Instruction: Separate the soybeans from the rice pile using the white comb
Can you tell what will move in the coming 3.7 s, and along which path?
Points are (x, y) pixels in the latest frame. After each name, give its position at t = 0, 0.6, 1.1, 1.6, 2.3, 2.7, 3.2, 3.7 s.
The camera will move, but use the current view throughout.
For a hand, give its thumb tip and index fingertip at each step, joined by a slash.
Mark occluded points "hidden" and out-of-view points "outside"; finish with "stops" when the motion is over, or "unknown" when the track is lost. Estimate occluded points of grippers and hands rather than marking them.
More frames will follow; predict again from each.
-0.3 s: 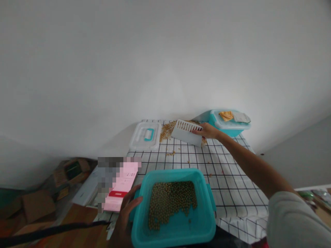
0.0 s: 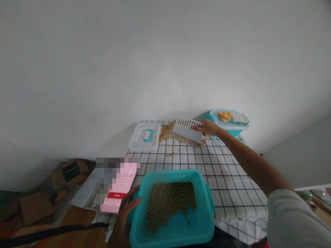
white slotted plastic comb: (188, 130) (187, 136) (189, 130) (188, 135) (189, 133) (189, 133) (187, 137) (188, 136)
left hand: (146, 219)/(140, 199) (148, 221)/(139, 199) (147, 219)/(140, 199) (151, 223)/(139, 199) stops
right hand: (193, 129)/(195, 131) (193, 137)/(195, 139) (195, 131)/(195, 131) (193, 136)/(195, 138) (195, 134)/(198, 138) (195, 134)/(196, 136) (193, 139)/(194, 140) (195, 138)/(196, 140)

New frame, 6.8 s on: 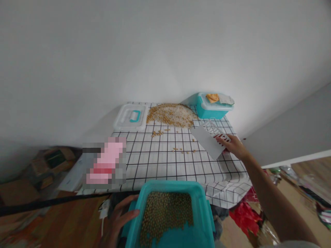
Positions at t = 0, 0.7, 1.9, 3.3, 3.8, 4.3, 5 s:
white slotted plastic comb: (209, 141) (200, 141) (161, 125) (155, 128) (154, 127) (158, 127) (162, 126)
open teal tub of soybeans: hidden (172, 216) (171, 220) hidden (157, 185) stops
right hand: (217, 138)/(217, 140) (207, 138)/(207, 140) (168, 125)/(162, 124) (164, 126)/(158, 128) (164, 125)/(160, 128) (169, 125)/(166, 128) (173, 125)/(171, 128)

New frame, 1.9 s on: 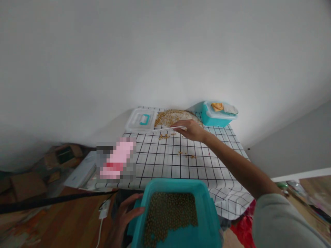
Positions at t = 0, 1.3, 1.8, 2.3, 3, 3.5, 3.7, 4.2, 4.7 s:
white slotted plastic comb: (170, 129) (163, 131) (162, 130) (165, 130) (170, 129) (166, 131) (169, 131) (172, 131) (170, 134)
open teal tub of soybeans: (175, 218) hidden (162, 184) (162, 182) (163, 183) stops
right hand: (176, 129)/(170, 128) (171, 130)/(165, 132) (171, 129)/(167, 132) (175, 130)/(173, 132) (180, 130)/(177, 132) (177, 131)/(172, 133) (179, 131)/(175, 132) (181, 131)/(178, 133) (179, 133)/(177, 136)

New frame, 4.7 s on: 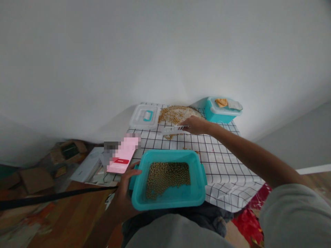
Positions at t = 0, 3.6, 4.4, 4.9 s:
white slotted plastic comb: (175, 130) (191, 148) (191, 152) (189, 153)
open teal tub of soybeans: (169, 180) hidden (178, 214) (178, 213)
small batch of loose soybeans: (169, 137) (187, 153) (186, 156) (185, 157)
right hand: (184, 129)/(181, 132) (197, 150)/(191, 147) (198, 155)/(191, 151) (198, 156)/(191, 153)

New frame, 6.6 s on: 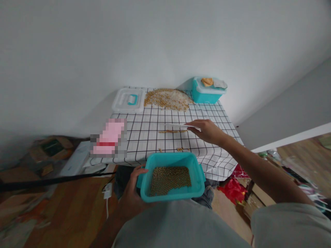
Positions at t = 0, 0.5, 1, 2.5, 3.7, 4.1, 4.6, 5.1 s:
white slotted plastic comb: (183, 126) (193, 124) (192, 128) (171, 150) (183, 143) (184, 147) (188, 146) (195, 147)
open teal tub of soybeans: (172, 178) (172, 181) (172, 189) (173, 182) (183, 181) (186, 181) stops
left hand: (158, 197)/(146, 171) (156, 201)/(145, 174) (154, 212)/(144, 182) (158, 202)/(148, 178) (167, 203)/(159, 176) (171, 203)/(162, 175) stops
right hand: (190, 129)/(184, 126) (202, 127)/(198, 126) (200, 132)/(198, 132) (181, 149)/(173, 147) (191, 145)/(185, 144) (191, 149)/(185, 148) (200, 151)/(193, 148) (204, 151)/(196, 147)

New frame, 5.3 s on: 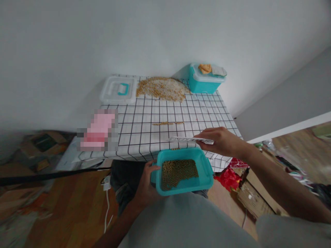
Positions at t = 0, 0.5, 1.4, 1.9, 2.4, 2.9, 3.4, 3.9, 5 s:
white slotted plastic comb: (191, 141) (182, 151) (200, 124) (201, 114) (196, 120) (196, 121) (198, 118) (200, 118) (187, 119)
open teal tub of soybeans: (184, 172) (184, 172) (183, 178) (167, 177) (170, 182) (164, 179) (163, 177) (165, 177) (169, 176)
left hand: (169, 191)/(159, 168) (171, 191)/(160, 168) (163, 198)/(154, 173) (149, 197)/(133, 171) (146, 196)/(137, 175) (144, 194)/(130, 173) (144, 194)/(129, 172) (147, 196)/(132, 173) (153, 195)/(142, 173)
right hand: (200, 146)/(192, 142) (196, 157)/(187, 152) (210, 127)/(206, 124) (207, 113)/(209, 116) (202, 119)/(202, 123) (201, 120)/(201, 124) (204, 117)/(204, 120) (207, 116)/(206, 120) (194, 116)/(193, 118)

